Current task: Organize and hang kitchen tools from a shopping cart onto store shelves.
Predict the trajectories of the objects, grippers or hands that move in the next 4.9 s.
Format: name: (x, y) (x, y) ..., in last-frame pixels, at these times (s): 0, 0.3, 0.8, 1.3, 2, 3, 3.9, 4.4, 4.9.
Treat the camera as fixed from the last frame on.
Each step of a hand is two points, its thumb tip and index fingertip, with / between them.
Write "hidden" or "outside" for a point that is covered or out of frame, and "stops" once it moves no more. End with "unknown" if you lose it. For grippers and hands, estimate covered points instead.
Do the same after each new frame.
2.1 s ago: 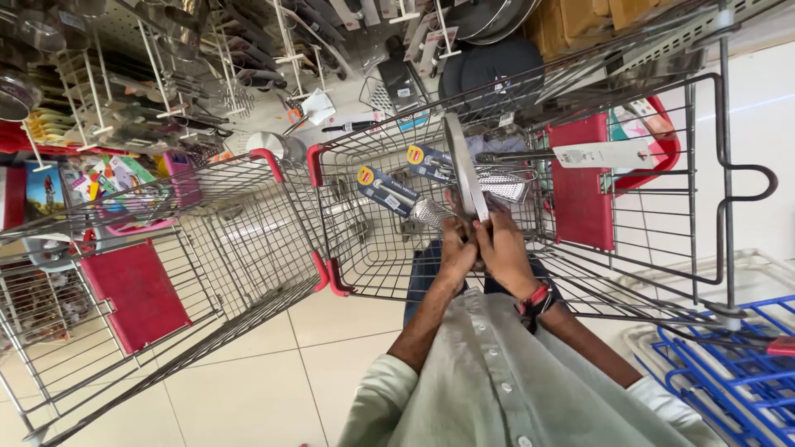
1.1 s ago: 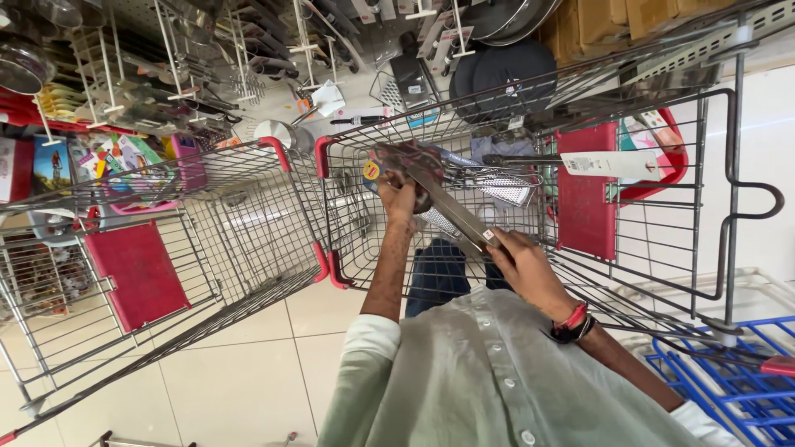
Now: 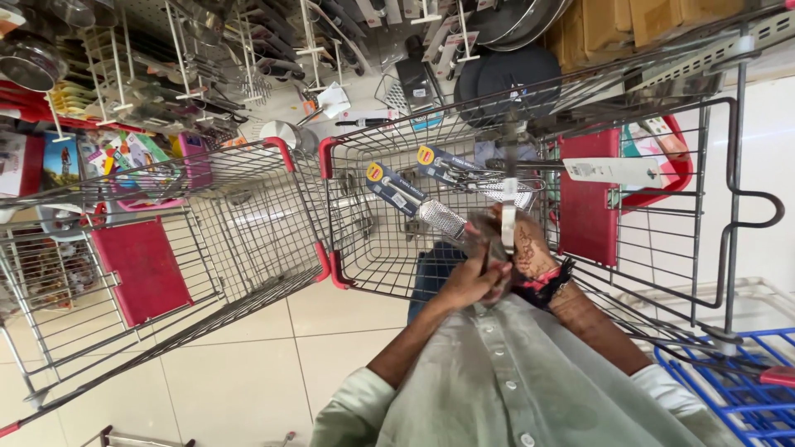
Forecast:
flat steel tongs: (511, 186) (503, 172) (488, 207) (500, 204) (498, 141) hidden hidden hidden hidden
dark red patterned cloth: (489, 255) (477, 235) (470, 213) (442, 181) (445, 147) stops
left hand: (501, 270)/(486, 236) (489, 228)/(486, 222) (479, 231)/(458, 230) (450, 216)/(440, 208) (501, 138)/(499, 138) unknown
right hand: (486, 222)/(482, 211) (487, 215)/(479, 209) (518, 210)/(536, 189) (490, 216)/(495, 205) (507, 149)/(501, 143) unknown

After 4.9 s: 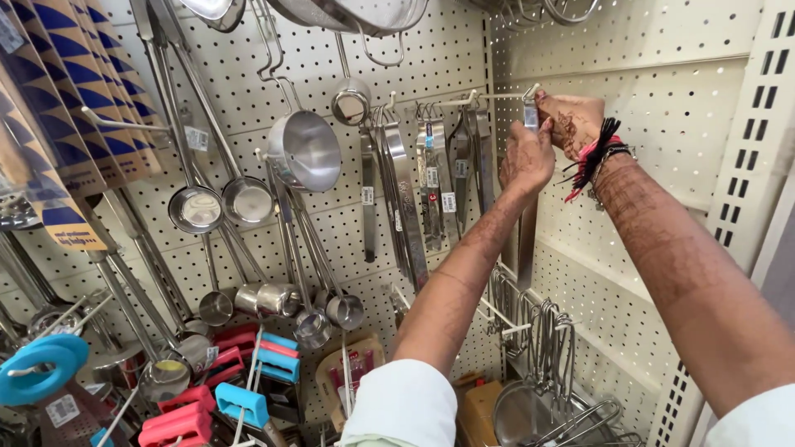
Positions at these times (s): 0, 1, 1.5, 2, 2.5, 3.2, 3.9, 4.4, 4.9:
flat steel tongs: (528, 199) (522, 188) (525, 174) (446, 319) hidden hidden hidden hidden hidden
left hand: (550, 124)/(518, 126) (516, 172)/(522, 129) (506, 202)/(509, 158) outside outside outside outside outside outside
right hand: (540, 95)/(537, 102) (533, 136)/(530, 119) (535, 208)/(530, 168) outside/(461, 437) outside outside outside outside outside

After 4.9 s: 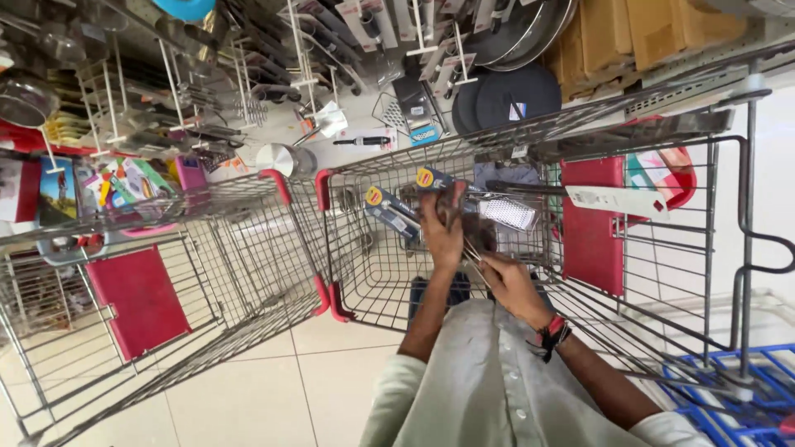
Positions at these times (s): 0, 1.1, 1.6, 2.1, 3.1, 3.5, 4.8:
dark red patterned cloth: (452, 217) (428, 214) (446, 224) (489, 215) (495, 211) (479, 232) (493, 231)
steel wire-loop tongs: (478, 258) (504, 279) (495, 276) (482, 267) (502, 238) (508, 229) outside
left hand: (455, 215)/(431, 193) (411, 218)/(404, 199) (419, 221)/(429, 208) (481, 234)/(472, 211) (484, 230)/(491, 219) (459, 238)/(453, 222) (583, 37)/(582, 26)
right hand: (483, 269)/(480, 258) (521, 286)/(508, 283) (515, 283)/(505, 277) (488, 263)/(484, 240) (514, 232)/(505, 223) (523, 221)/(513, 210) (630, 12)/outside

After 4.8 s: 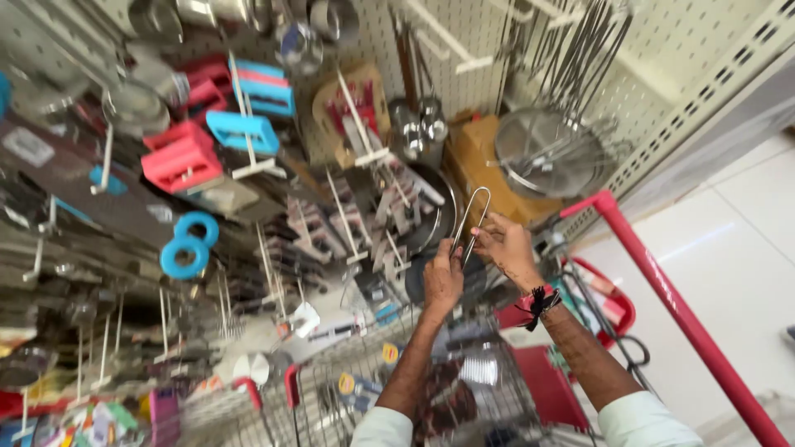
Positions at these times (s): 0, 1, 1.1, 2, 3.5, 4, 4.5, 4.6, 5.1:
dark red patterned cloth: (447, 404) hidden hidden hidden (419, 419) (407, 445) outside outside outside
steel wire-loop tongs: (468, 227) (507, 55) (504, 55) (483, 75) hidden hidden hidden hidden hidden
steel wire-loop tongs: hidden hidden hidden hidden (441, 381) (441, 381) (468, 382) (467, 382) (453, 407)
left hand: (458, 250)/(456, 244) (492, 91)/(498, 77) (491, 87)/(496, 73) (468, 96)/(465, 97) outside/(395, 435) outside/(389, 440) outside outside outside/(377, 442)
right hand: (478, 233)/(481, 213) (524, 68)/(527, 46) (522, 65)/(527, 40) (491, 84)/(498, 57) (437, 412)/(432, 366) (428, 434)/(419, 416) (477, 406)/(476, 398) (481, 413)/(482, 407) (475, 418)/(472, 404)

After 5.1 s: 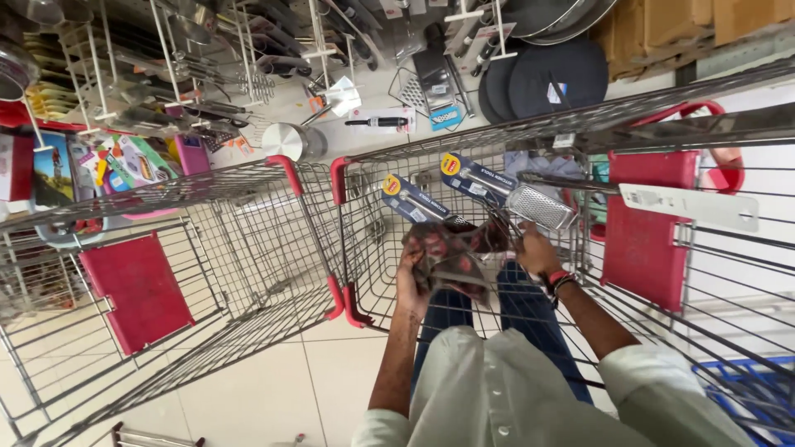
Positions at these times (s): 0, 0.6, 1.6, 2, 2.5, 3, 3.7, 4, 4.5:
dark red patterned cloth: (450, 255) (470, 213) (528, 226) (527, 224) (540, 243) (508, 277) (499, 266) (486, 261) (440, 257)
steel wire-loop tongs: (513, 227) (517, 304) (548, 294) (515, 282) (537, 268) (579, 234) (554, 256) (542, 255) (558, 247)
left hand: (416, 253)/(422, 236) (476, 212)/(448, 206) (520, 229)/(489, 210) (527, 230)/(493, 200) (549, 254)/(525, 211) (512, 288)/(499, 239) (496, 236)/(469, 218) (487, 267)/(470, 236) (451, 257)/(431, 237)
right hand: (521, 241)/(522, 227) (519, 288)/(511, 263) (539, 268)/(540, 237) (560, 236)/(550, 232) (575, 182)/(569, 175) (604, 178)/(614, 164) (538, 222)/(529, 223) (517, 248)/(510, 239) (550, 243)/(530, 250)

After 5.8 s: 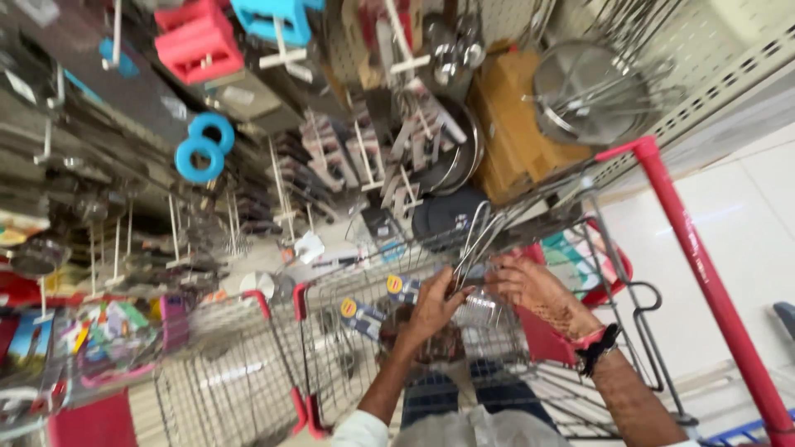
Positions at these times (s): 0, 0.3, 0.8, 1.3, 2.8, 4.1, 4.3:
dark red patterned cloth: (422, 338) (422, 338) (422, 338) (422, 338) (422, 338) (422, 338) (414, 355)
steel wire-loop tongs: (473, 248) (500, 186) (540, 66) outside outside hidden hidden
left hand: (472, 293)/(458, 284) (498, 235)/(489, 215) (542, 113)/(535, 98) (547, 40)/(545, 21) (531, 40)/(526, 18) (421, 346)/(417, 322) (424, 379)/(406, 355)
right hand: (515, 258)/(491, 262) (506, 219)/(506, 188) (546, 99)/(554, 73) (566, 16)/outside (553, 40)/outside (492, 316)/(482, 308) (491, 340)/(480, 334)

